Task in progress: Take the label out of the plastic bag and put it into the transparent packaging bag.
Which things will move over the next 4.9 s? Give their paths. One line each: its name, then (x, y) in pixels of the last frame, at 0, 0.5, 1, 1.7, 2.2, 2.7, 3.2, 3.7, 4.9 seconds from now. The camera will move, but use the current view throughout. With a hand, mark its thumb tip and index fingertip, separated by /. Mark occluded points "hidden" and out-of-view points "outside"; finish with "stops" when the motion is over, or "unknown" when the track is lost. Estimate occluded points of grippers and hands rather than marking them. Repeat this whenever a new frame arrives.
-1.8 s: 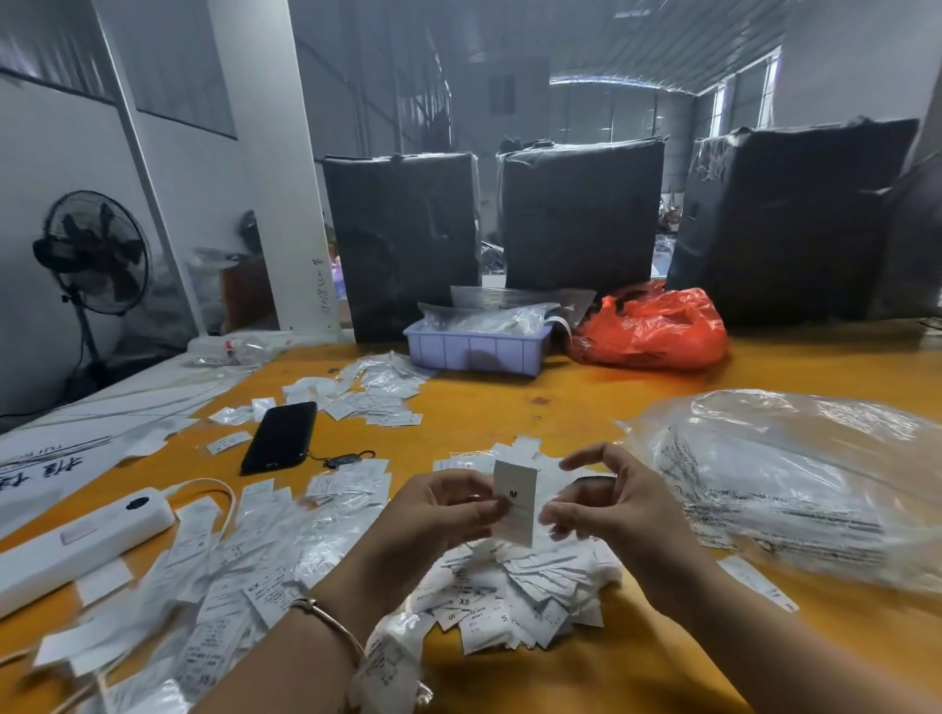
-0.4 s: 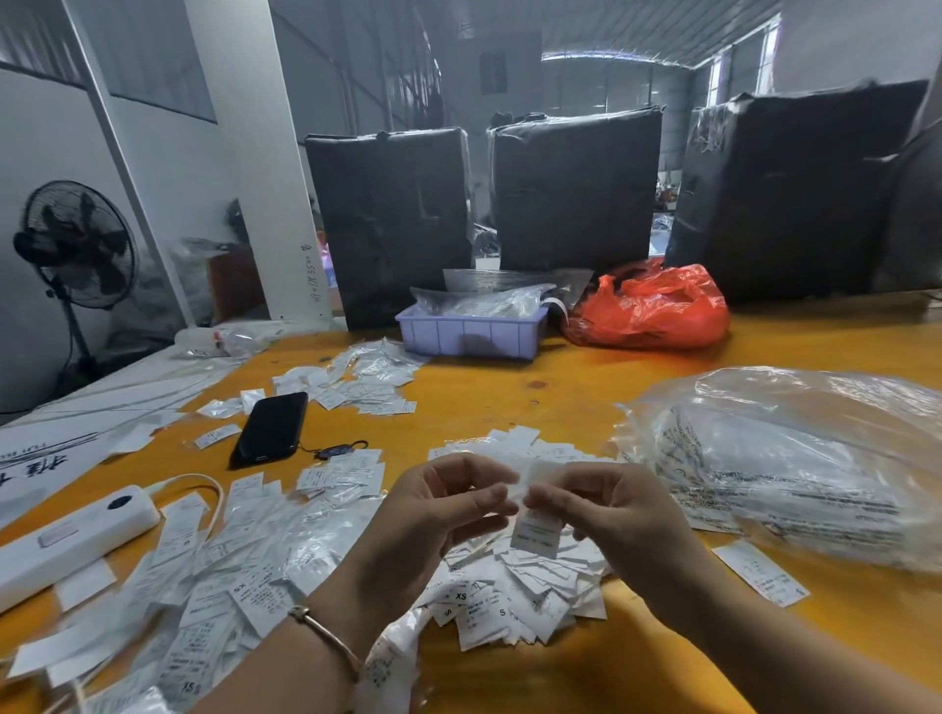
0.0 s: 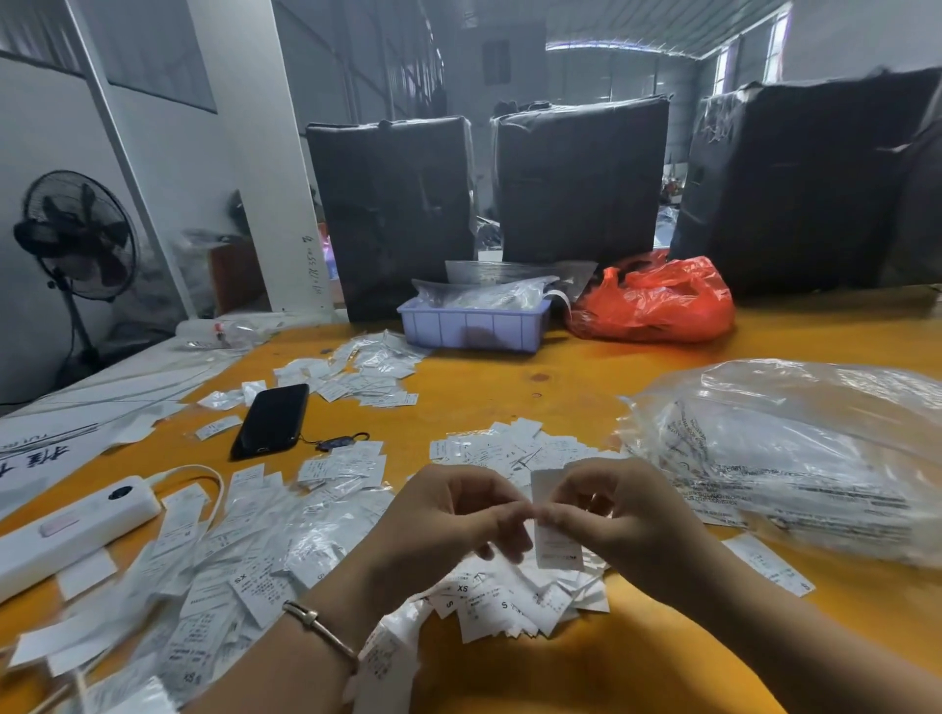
white M size label: (556, 520) (581, 432) (577, 443) (565, 471) (570, 479) (564, 479) (569, 477) (568, 462) (585, 452)
small transparent packaging bag: (527, 524) (541, 526) (541, 529) (540, 534) (537, 534) (533, 529) (528, 528) (533, 517) (542, 541)
left hand: (529, 509)/(529, 519) (529, 512)/(525, 512) (529, 513)/(525, 511) (528, 513)/(528, 513) (524, 504)/(524, 518) (517, 497)/(528, 514) (502, 488)/(518, 509) (510, 479)/(522, 502) (529, 529)/(524, 527)
right hand: (536, 509)/(552, 528) (577, 454)/(598, 362) (569, 465)/(583, 376) (571, 476)/(547, 415) (584, 479)/(558, 431) (568, 486)/(562, 452) (580, 485)/(577, 462) (598, 470)/(560, 447) (587, 458)/(593, 385)

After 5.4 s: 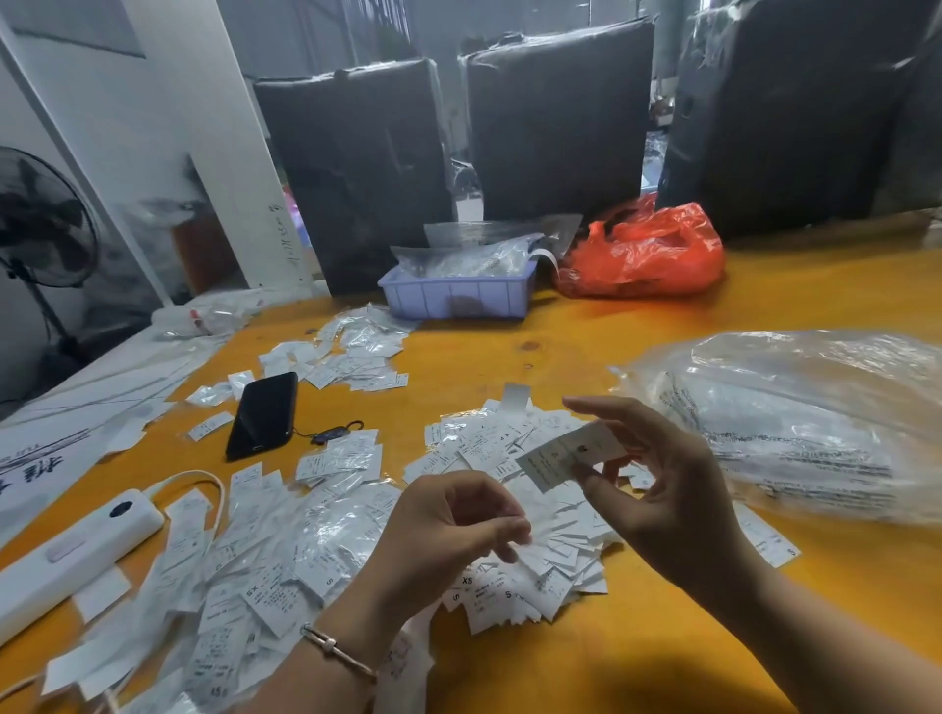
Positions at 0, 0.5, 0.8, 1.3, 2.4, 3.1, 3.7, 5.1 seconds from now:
white M size label: (570, 455) (559, 486) (551, 510) (539, 495) (524, 506) (509, 554) stops
small transparent packaging bag: (536, 529) (535, 536) (535, 543) (529, 531) (516, 525) (508, 558) stops
left hand: (526, 523)/(520, 519) (526, 524)/(521, 523) (537, 532)/(529, 532) (531, 518)/(529, 525) (539, 519)/(522, 523) (529, 506)/(522, 498) (519, 519)/(530, 517) (525, 528)/(528, 513)
right hand: (576, 468)/(571, 399) (567, 484)/(537, 443) (562, 503)/(526, 470) (550, 472)/(558, 489) (546, 489)/(539, 473) (529, 518)/(516, 484) (545, 500)/(530, 481) (539, 516)/(531, 483)

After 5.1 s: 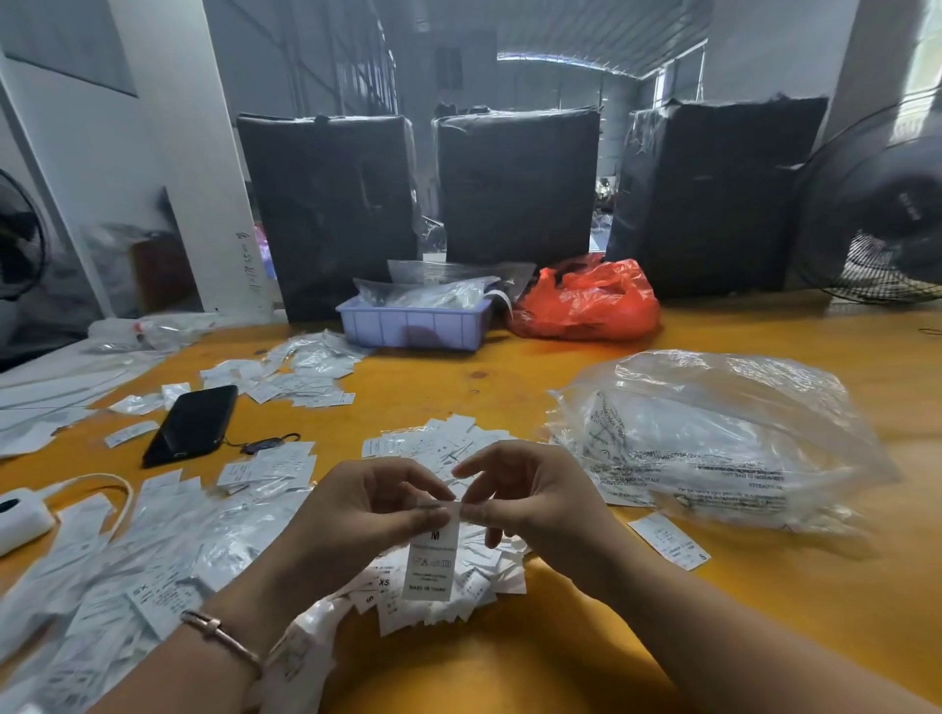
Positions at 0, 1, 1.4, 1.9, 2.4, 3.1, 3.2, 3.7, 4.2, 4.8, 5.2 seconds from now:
small transparent packaging bag: hidden hidden hidden (583, 437) (449, 521) (428, 504) stops
left hand: (445, 517)/(451, 506) (325, 477)/(333, 477) (393, 488)/(398, 490) (416, 489)/(418, 482) (441, 524)/(450, 506) (430, 491)/(414, 499) (428, 493)/(415, 500) (429, 495)/(415, 504) stops
right hand: (462, 512)/(457, 480) (661, 443)/(651, 442) (662, 438)/(655, 435) (590, 412)/(579, 418) (463, 506)/(464, 485) (460, 512)/(462, 512) (463, 509)/(468, 514) (457, 533)/(458, 498) (460, 521)/(459, 504) (481, 510)/(481, 519) (442, 525)/(444, 498)

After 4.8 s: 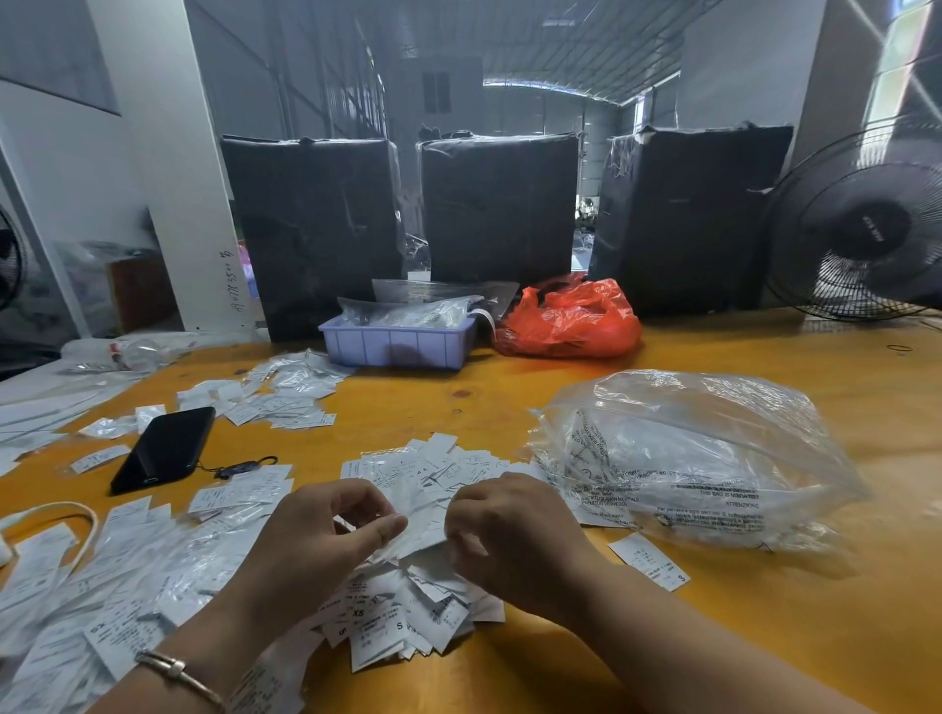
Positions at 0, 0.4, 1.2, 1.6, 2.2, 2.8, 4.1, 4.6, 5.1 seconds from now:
white printed size label: hidden hidden hidden hidden (464, 531) (462, 485) (435, 540) (428, 535) (448, 553)
small transparent packaging bag: (412, 529) (409, 527) (413, 527) (412, 527) (409, 508) (403, 492) (413, 522) (410, 504) (406, 525)
left hand: (405, 521)/(393, 536) (408, 523)/(394, 537) (409, 526)/(405, 530) (410, 526)/(403, 533) (395, 519)/(400, 519) (405, 513)/(407, 516) (421, 530)/(411, 531) (400, 495)/(407, 518) (396, 480)/(400, 508)
right hand: (458, 535)/(459, 544) (419, 551)/(423, 523) (416, 560)/(421, 517) (442, 522)/(436, 525) (440, 519)/(438, 528) (479, 488)/(461, 439) (430, 530)/(442, 540) (424, 515)/(431, 532) (434, 534)/(441, 549)

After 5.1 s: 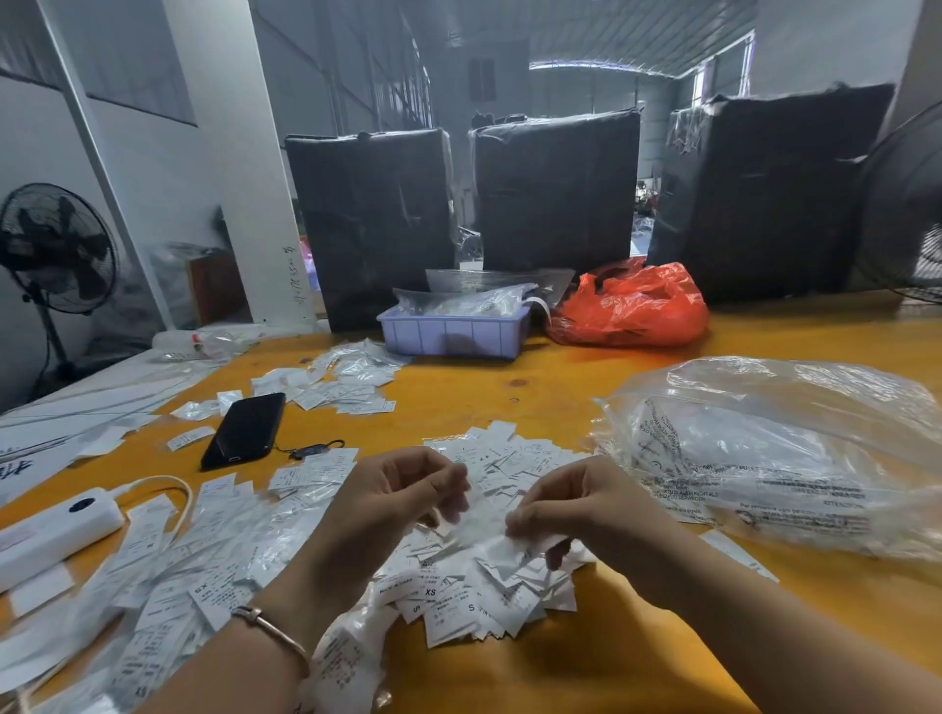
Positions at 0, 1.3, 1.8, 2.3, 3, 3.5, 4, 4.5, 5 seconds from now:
white printed size label: (520, 539) (528, 464) (523, 449) (520, 461) (517, 497) (490, 515) (470, 528) (465, 532) hidden
small transparent packaging bag: (478, 509) (469, 493) (490, 516) (494, 519) (490, 523) (484, 522) (468, 530) (464, 534) hidden
left hand: (468, 464)/(471, 492) (477, 480)/(473, 486) (495, 516)/(486, 507) (495, 520)/(486, 508) (495, 515)/(492, 512) (494, 509)/(495, 510) (488, 498)/(486, 504) (462, 500)/(476, 492) (355, 500)/(372, 501)
right hand: (505, 519)/(512, 534) (532, 472)/(525, 452) (528, 460)/(527, 409) (524, 472)/(519, 424) (527, 504)/(513, 463) (511, 493)/(505, 481) (499, 513)/(491, 473) (525, 482)/(513, 456) (700, 444)/(677, 423)

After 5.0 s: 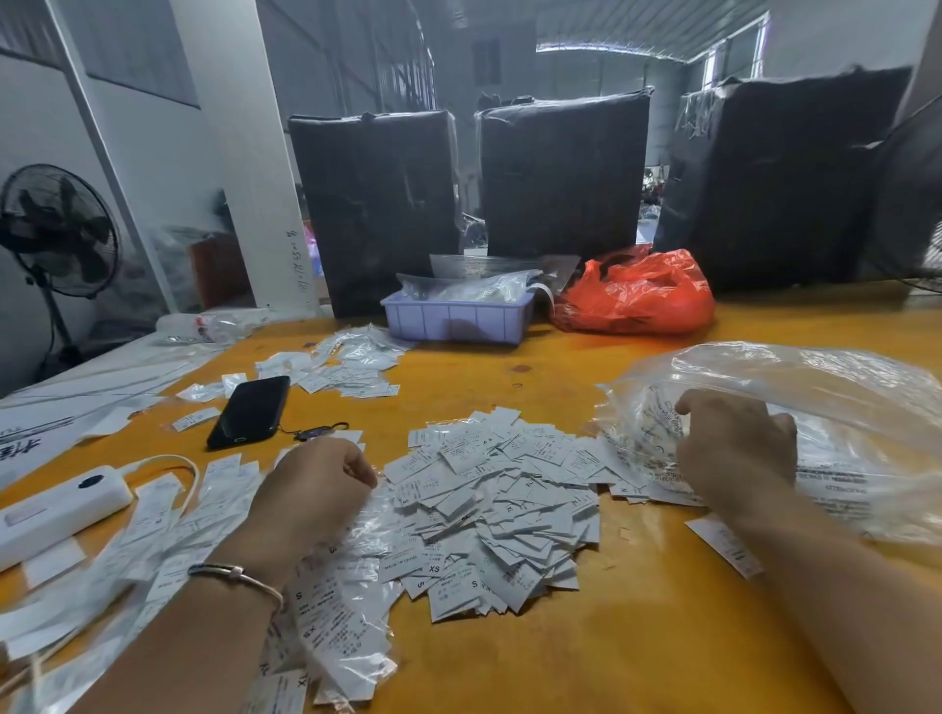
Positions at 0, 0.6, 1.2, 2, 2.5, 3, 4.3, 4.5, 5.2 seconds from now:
small transparent packaging bag: hidden hidden hidden (698, 403) (491, 486) (453, 459) (456, 476) (457, 477) (463, 484)
white printed size label: hidden hidden hidden hidden hidden hidden (594, 469) (595, 470) (568, 446)
left hand: (359, 480)/(377, 481) (404, 471)/(399, 452) (439, 487)/(439, 475) (448, 490)/(447, 478) (508, 519)/(507, 477) (459, 469)/(447, 472) (460, 469)/(454, 477) (462, 470)/(455, 478) (459, 479)/(466, 477)
right hand: (703, 429)/(681, 408) (720, 436)/(710, 432) (731, 434)/(717, 420) (684, 400)/(670, 389) (501, 498)/(496, 463) (574, 471)/(559, 449) (561, 492)/(585, 419) (572, 492)/(582, 442) (570, 444)/(565, 435)

